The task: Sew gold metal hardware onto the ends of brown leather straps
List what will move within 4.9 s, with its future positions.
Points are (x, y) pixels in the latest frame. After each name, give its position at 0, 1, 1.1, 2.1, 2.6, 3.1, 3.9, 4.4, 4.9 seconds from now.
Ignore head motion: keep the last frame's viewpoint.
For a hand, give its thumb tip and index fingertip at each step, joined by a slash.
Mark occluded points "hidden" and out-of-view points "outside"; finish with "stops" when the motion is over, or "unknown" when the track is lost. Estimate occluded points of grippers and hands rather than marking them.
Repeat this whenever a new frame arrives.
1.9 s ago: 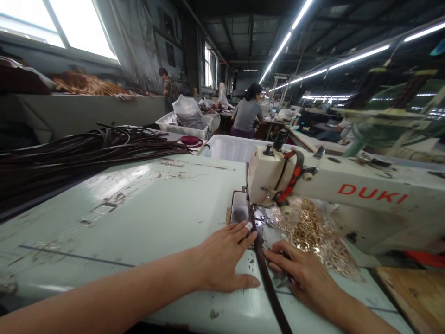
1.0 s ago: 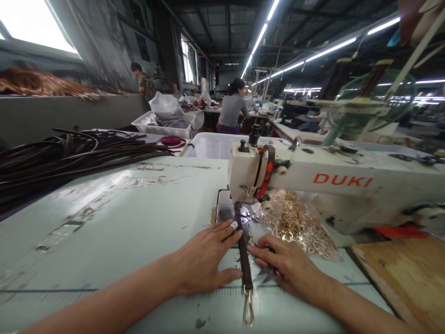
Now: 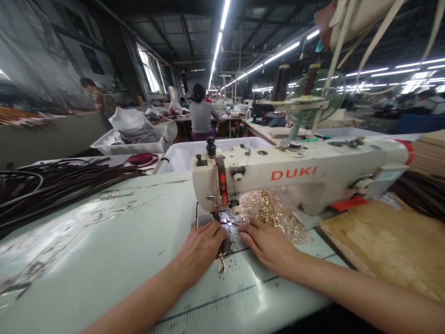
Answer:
brown leather strap with gold clasp: (222, 243) (221, 241) (221, 242) (218, 230) (215, 220) (215, 221) (204, 225) (192, 240) (186, 309)
dark thread snips: (244, 251) (233, 224) (235, 227) (240, 247) (239, 246) (240, 242) (214, 331) (242, 318) (209, 322)
left hand: (224, 236)/(225, 241) (224, 229)/(222, 235) (223, 228)/(222, 234) (220, 240)/(223, 248) (215, 225)/(222, 231) (212, 228)/(217, 220) (208, 229)/(214, 221) (180, 285)/(191, 282) outside
right hand: (243, 234)/(240, 232) (227, 228)/(232, 237) (228, 228)/(233, 239) (242, 242)/(232, 241) (244, 240)/(235, 242) (247, 242)/(237, 241) outside/(195, 332) outside/(221, 301) outside/(198, 326)

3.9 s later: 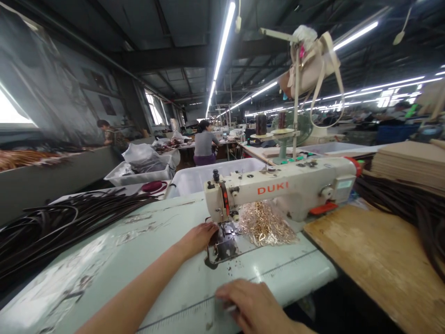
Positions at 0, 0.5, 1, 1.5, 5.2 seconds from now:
brown leather strap with gold clasp: (213, 236) (207, 243) (209, 276) (206, 296) hidden
dark thread snips: (228, 305) (245, 285) (224, 286) (224, 284) (276, 271)
left hand: (217, 239)/(221, 232) (202, 274)/(208, 275) (216, 317)/(216, 305) outside/(212, 314) unknown
right hand: (232, 317)/(214, 306) (238, 294)/(231, 278) (217, 297)/(217, 289) (219, 293)/(220, 288) (264, 277)/(270, 287)

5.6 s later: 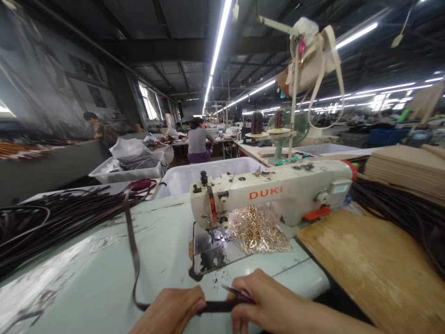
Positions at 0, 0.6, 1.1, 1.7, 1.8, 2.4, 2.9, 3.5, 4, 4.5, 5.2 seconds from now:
brown leather strap: (136, 278) (152, 255) (149, 264) (141, 273) (140, 274) (133, 282) (132, 284) (131, 278) (142, 266) (142, 263) (171, 218)
gold metal swivel clasp: hidden hidden hidden (226, 273) (227, 271) (222, 279) (222, 286) (222, 299) (220, 305) (215, 293) (216, 250)
dark thread snips: (238, 293) hidden hidden (253, 271) (254, 273) (238, 304) (243, 310) (245, 285) (234, 296) (231, 288) (224, 245)
right hand: (236, 309)/(233, 316) (252, 228)/(253, 234) (252, 222)/(253, 223) (232, 270)/(232, 271) (232, 272)/(232, 274) (242, 300)/(226, 291) (237, 308)/(225, 305) (229, 298)/(237, 302) (214, 311)/(220, 318) (213, 296)/(215, 306) (220, 251)/(215, 252)

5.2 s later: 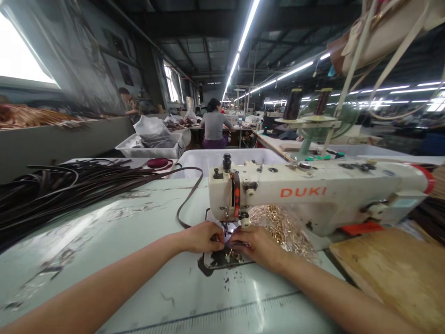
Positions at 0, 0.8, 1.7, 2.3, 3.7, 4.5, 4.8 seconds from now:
brown leather strap: (185, 201) (207, 211) (207, 213) (225, 234) (223, 229) (222, 228) (208, 195)
gold metal swivel clasp: (229, 245) hidden hidden (226, 243) (223, 241) (223, 239) (227, 236)
left hand: (221, 247)/(222, 248) (220, 252)/(225, 250) (220, 238)/(226, 237) (220, 238)/(226, 236) (222, 228)/(227, 230) (222, 223)/(229, 225) (218, 226)/(225, 226)
right hand: (234, 247)/(228, 246) (233, 252)/(232, 256) (236, 245)/(230, 244) (234, 243)/(235, 244) (228, 239)/(231, 227) (227, 245)/(231, 234) (236, 245)/(228, 241)

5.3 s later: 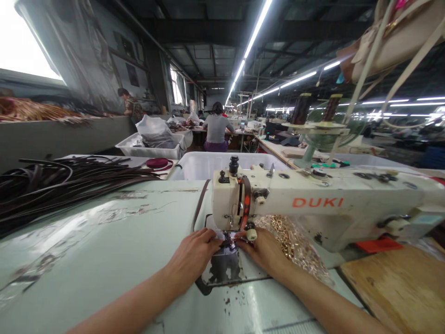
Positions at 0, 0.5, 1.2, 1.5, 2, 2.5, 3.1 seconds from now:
brown leather strap: (197, 209) (200, 205) (198, 209) (199, 210) (187, 250) (190, 252) (227, 251)
dark thread snips: hidden hidden hidden (240, 241) hidden hidden (246, 274)
left hand: (218, 247)/(223, 244) (220, 248)/(229, 243) (217, 245)/(225, 241) (216, 258)/(221, 259) (226, 295)/(242, 293) (235, 299)/(237, 270) (230, 305)/(237, 280)
right hand: (240, 240)/(240, 239) (241, 238)/(238, 242) (241, 238)/(238, 242) (235, 246)/(240, 237) (233, 251)/(235, 238) (233, 251)/(231, 245) (241, 273)/(236, 261)

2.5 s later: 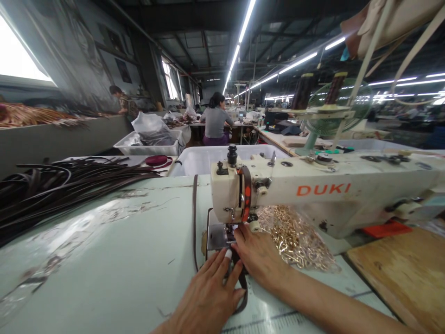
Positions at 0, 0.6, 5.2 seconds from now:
brown leather strap: (195, 246) (231, 244) (233, 251)
dark thread snips: hidden (252, 265) (250, 278)
left hand: (242, 290)/(242, 262) (237, 295)/(243, 271) (241, 299)/(243, 291)
right hand: (238, 243)/(235, 238) (247, 264)/(241, 253) (257, 273)/(239, 270)

